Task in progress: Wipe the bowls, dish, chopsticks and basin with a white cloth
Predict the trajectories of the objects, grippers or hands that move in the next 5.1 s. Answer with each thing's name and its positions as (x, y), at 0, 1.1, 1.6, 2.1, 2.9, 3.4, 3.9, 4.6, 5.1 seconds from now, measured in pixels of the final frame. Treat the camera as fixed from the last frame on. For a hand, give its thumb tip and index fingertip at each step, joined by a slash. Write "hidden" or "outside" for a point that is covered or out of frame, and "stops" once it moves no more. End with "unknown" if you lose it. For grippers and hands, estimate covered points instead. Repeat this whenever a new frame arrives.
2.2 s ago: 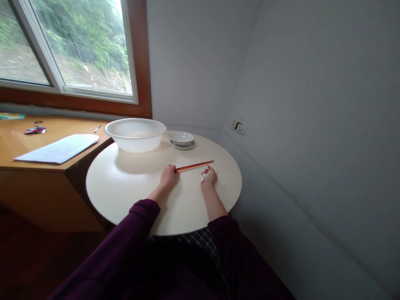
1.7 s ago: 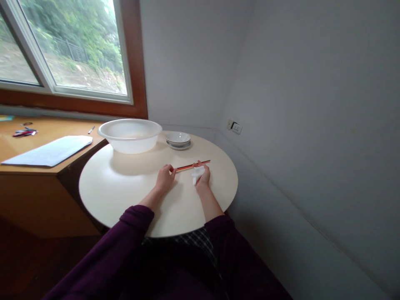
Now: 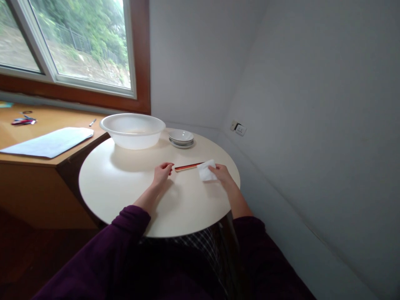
white cloth: (206, 171) (225, 176) (222, 176) (227, 177) stops
left hand: (173, 165)/(174, 165) (169, 164)/(170, 165) (169, 164)/(169, 164) (167, 165)/(167, 164) (165, 165)/(164, 165) stops
right hand: (207, 167)/(208, 168) (229, 170)/(229, 168) (227, 175)/(223, 175) (188, 172)/(190, 164) unknown

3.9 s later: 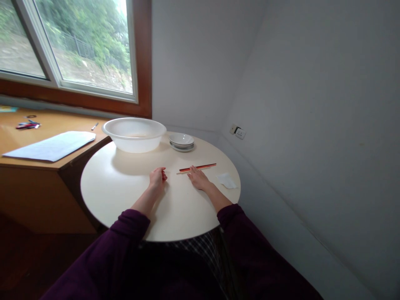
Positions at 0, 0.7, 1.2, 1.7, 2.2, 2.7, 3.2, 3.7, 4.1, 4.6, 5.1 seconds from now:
bunch of red, brown and cream chopsticks: (198, 167) (198, 167) (199, 167) (200, 167) (205, 165) (206, 165) (208, 165) stops
left hand: (165, 169)/(164, 168) (165, 168)/(164, 168) (165, 169)/(164, 168) (165, 169)/(163, 168) (165, 169)/(163, 168) (165, 169)/(163, 169) (165, 169)/(162, 169) (165, 169)/(163, 168) (165, 170)/(164, 168) (162, 166)/(162, 166) (163, 184)/(162, 171)
right hand: (188, 174)/(190, 167) (174, 180)/(173, 172) (175, 178)/(176, 171) (177, 177)/(179, 169) (187, 175)/(187, 168) unknown

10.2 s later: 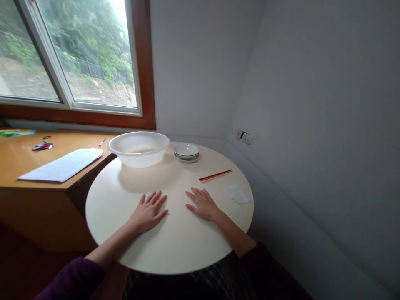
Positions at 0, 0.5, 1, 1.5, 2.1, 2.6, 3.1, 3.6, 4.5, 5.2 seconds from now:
stack of shallow white bowls: (186, 150) (186, 150) (186, 150) (186, 150) (186, 149) (187, 150) (186, 150) (187, 148) (211, 147) (210, 151)
left hand: (167, 210)/(166, 196) (167, 210)/(167, 197) (173, 195)/(176, 197) (177, 179)/(176, 185) (179, 167)/(180, 167) (180, 167)/(181, 160) stops
right hand: (186, 205)/(186, 192) (187, 205)/(186, 193) (187, 206)/(185, 192) (190, 173)/(187, 173) (189, 158)/(187, 158) (185, 159)/(185, 160) (185, 159)/(185, 160) (186, 157)/(185, 159) (207, 154)/(207, 156) (207, 157)/(207, 159)

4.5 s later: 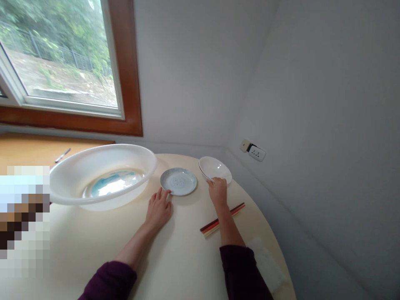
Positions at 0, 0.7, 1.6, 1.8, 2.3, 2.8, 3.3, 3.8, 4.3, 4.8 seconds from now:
left hand: (168, 203)/(170, 192) (167, 203)/(170, 192) (167, 202)/(170, 192) (167, 202)/(170, 191) (167, 202)/(168, 190) (211, 229)/(206, 215) (211, 229)/(208, 228) (205, 230)/(206, 228) stops
right hand: (209, 179)/(209, 182) (209, 183)/(208, 186) (208, 186)/(208, 185) (208, 186)/(209, 185) (207, 187)/(208, 182) (211, 180)/(215, 169) (210, 176)/(214, 165) (210, 175)/(212, 166) stops

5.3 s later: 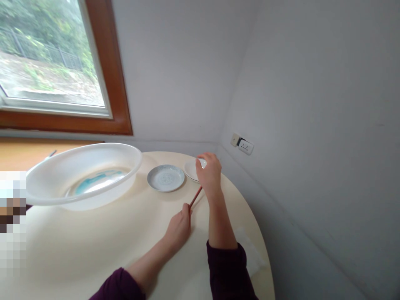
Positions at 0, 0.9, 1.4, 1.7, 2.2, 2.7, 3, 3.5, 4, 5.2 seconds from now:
bunch of red, brown and cream chopsticks: (198, 195) (177, 176) (179, 179) (181, 180) (177, 179) (181, 178) (181, 180) (174, 175) (169, 174) (170, 168)
left hand: (189, 213)/(190, 214) (181, 201)/(182, 201) (182, 204)/(183, 204) (186, 203)/(185, 205) (189, 211)/(178, 213) (177, 202)/(182, 207) (177, 203)/(184, 206) (173, 190)/(175, 197) (166, 189)/(167, 195) (166, 188)/(173, 193)
right hand: (198, 160)/(196, 157) (169, 177)/(174, 184) (166, 186)/(175, 189) (166, 191)/(178, 191) (166, 187)/(176, 188) (168, 181)/(177, 186) (168, 183)/(178, 187) (167, 187)/(172, 192) (163, 183)/(165, 189) (165, 175)/(165, 177)

